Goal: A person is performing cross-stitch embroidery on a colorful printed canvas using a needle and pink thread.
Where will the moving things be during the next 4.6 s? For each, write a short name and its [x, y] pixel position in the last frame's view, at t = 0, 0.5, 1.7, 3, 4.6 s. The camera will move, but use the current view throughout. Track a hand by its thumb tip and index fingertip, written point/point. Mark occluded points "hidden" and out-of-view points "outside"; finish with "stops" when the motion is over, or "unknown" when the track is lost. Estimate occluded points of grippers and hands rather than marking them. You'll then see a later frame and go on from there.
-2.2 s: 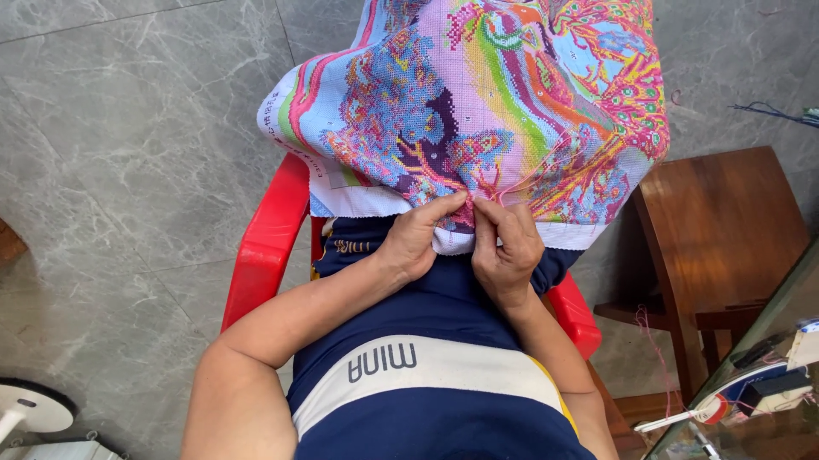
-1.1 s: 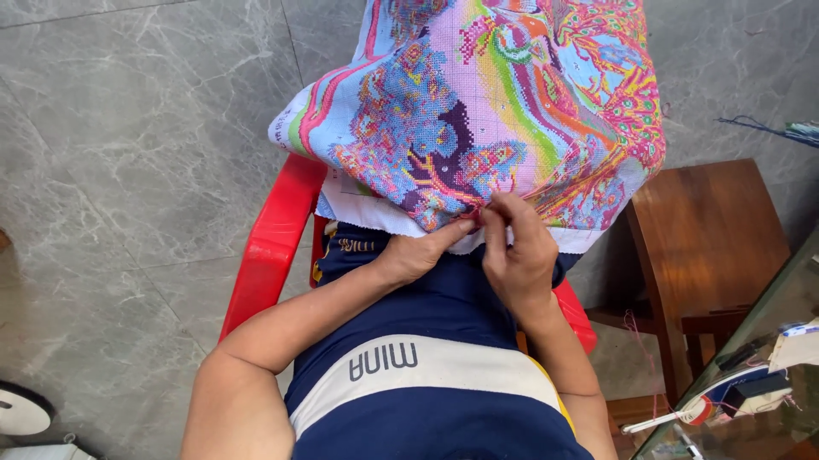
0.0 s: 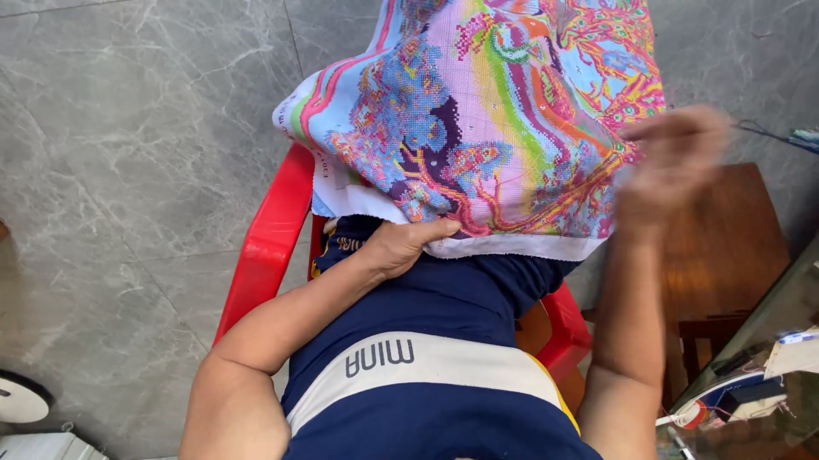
colorful printed cross-stitch canvas: [480, 125] [480, 130] [499, 141] [500, 150] [504, 147]
needle with pink thread: [601, 148] [559, 166] [537, 216] [527, 221] [598, 363]
left hand: [458, 224]/[458, 215] [454, 222]/[453, 205] [470, 219]/[464, 191] [471, 224]/[464, 197] [471, 233]/[470, 198]
right hand: [656, 148]/[666, 119] [628, 118]/[654, 129] [510, 227]/[499, 220] [485, 235]/[481, 226] [711, 399]/[729, 426]

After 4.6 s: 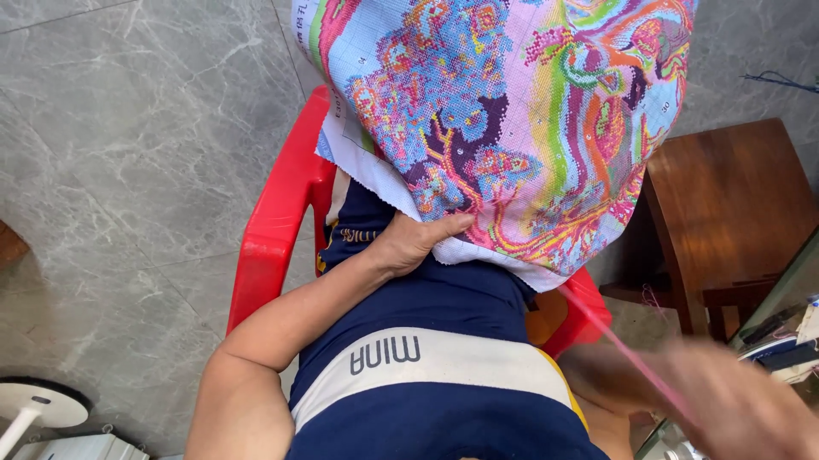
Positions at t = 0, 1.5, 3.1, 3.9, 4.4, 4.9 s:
needle with pink thread: [614, 340] [505, 209] [705, 108] [530, 176] stops
right hand: [737, 370]/[757, 399] [499, 218]/[496, 212] [802, 120]/[785, 115] [503, 200]/[497, 198] [514, 201]/[501, 199] [504, 203]/[490, 207]

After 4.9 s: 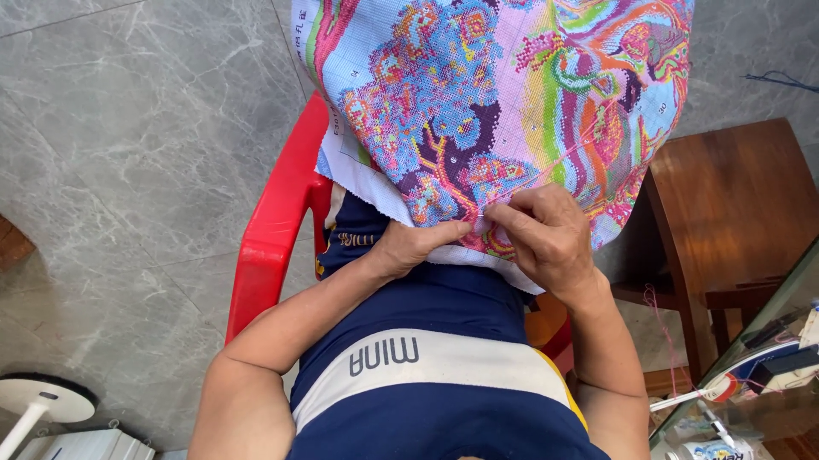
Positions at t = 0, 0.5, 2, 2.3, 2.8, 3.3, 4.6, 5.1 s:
colorful printed cross-stitch canvas: [494, 125] [493, 128] [488, 120] [489, 122] [487, 127] [509, 127] [506, 149] [525, 146]
needle with pink thread: [531, 181] [527, 185] [563, 138] [564, 140] [559, 139] [554, 171] [555, 276] [555, 239]
left hand: [467, 221]/[464, 188] [467, 222]/[461, 186] [466, 218]/[472, 190] [467, 218]/[474, 194] [468, 220]/[473, 192] [472, 191]/[489, 194] [496, 229]/[498, 204] [496, 237]/[501, 214]
right hand: [504, 209]/[489, 212] [493, 217]/[482, 213] [485, 210]/[469, 216] [487, 212]/[473, 218] [489, 209]/[481, 207] [517, 229]/[498, 227] [560, 294]/[562, 292] [530, 252]/[532, 245]

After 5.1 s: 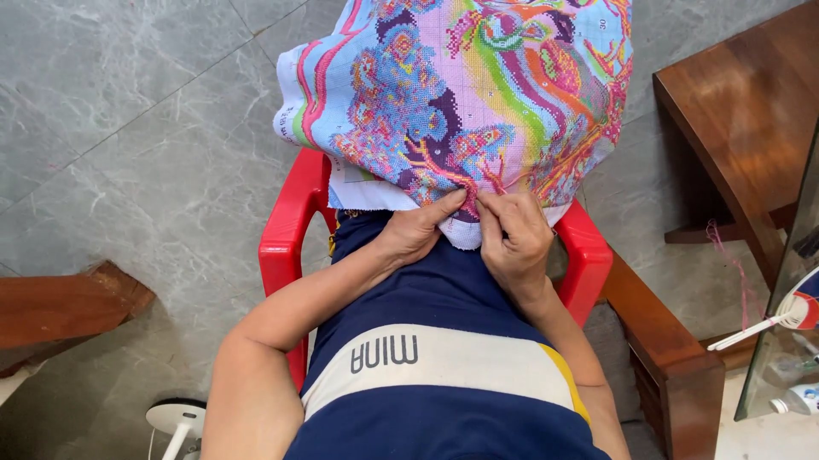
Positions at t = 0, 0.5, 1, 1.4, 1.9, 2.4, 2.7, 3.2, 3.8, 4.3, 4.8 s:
colorful printed cross-stitch canvas: [461, 109] [464, 105] [465, 105] [465, 105] [469, 102] [462, 99] [460, 96] [439, 97] [440, 105] [449, 101] [448, 98]
needle with pink thread: [499, 183] [502, 179] [501, 181] [502, 179] [510, 177] [507, 179] [506, 180] [476, 174] [607, 71] [556, 117] [496, 140]
left hand: [466, 197]/[471, 176] [468, 195]/[473, 173] [470, 197]/[473, 177] [475, 195]/[472, 168] [482, 169]/[486, 176] [488, 170]/[498, 175] [487, 174]/[495, 175] [468, 184]/[465, 164] [439, 184]/[448, 170] [438, 179]/[446, 166] [453, 181]/[451, 165]
right hand: [481, 200]/[478, 193] [482, 193]/[480, 187] [487, 193]/[483, 190] [490, 187]/[485, 187] [496, 187]/[494, 182] [498, 187]/[502, 182] [495, 186]/[501, 184] [475, 175]/[475, 164] [759, 12]/[753, 19] [628, 102]/[620, 99] [461, 172]/[465, 154]

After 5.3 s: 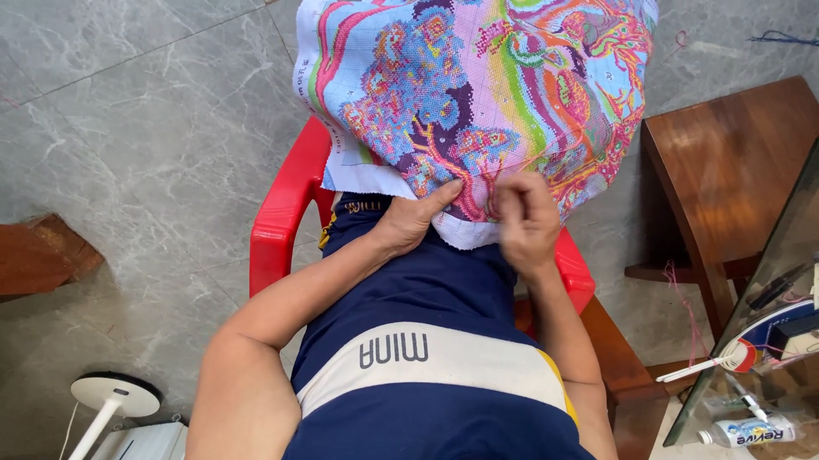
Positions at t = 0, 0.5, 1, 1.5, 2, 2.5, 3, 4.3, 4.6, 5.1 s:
needle with pink thread: [525, 166] [711, 127] [500, 173] stops
right hand: [508, 186]/[502, 184] [814, 173]/[756, 160] [483, 197]/[478, 189] [481, 195]/[474, 192] stops

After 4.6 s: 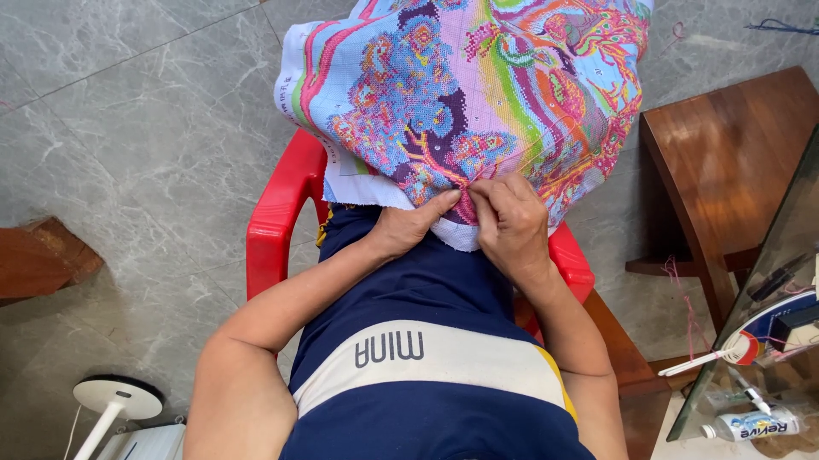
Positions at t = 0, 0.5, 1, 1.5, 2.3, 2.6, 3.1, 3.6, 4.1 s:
needle with pink thread: [493, 172] [493, 168] [492, 166] [498, 168] [617, 211] [670, 230] [490, 153] [500, 149] [501, 150]

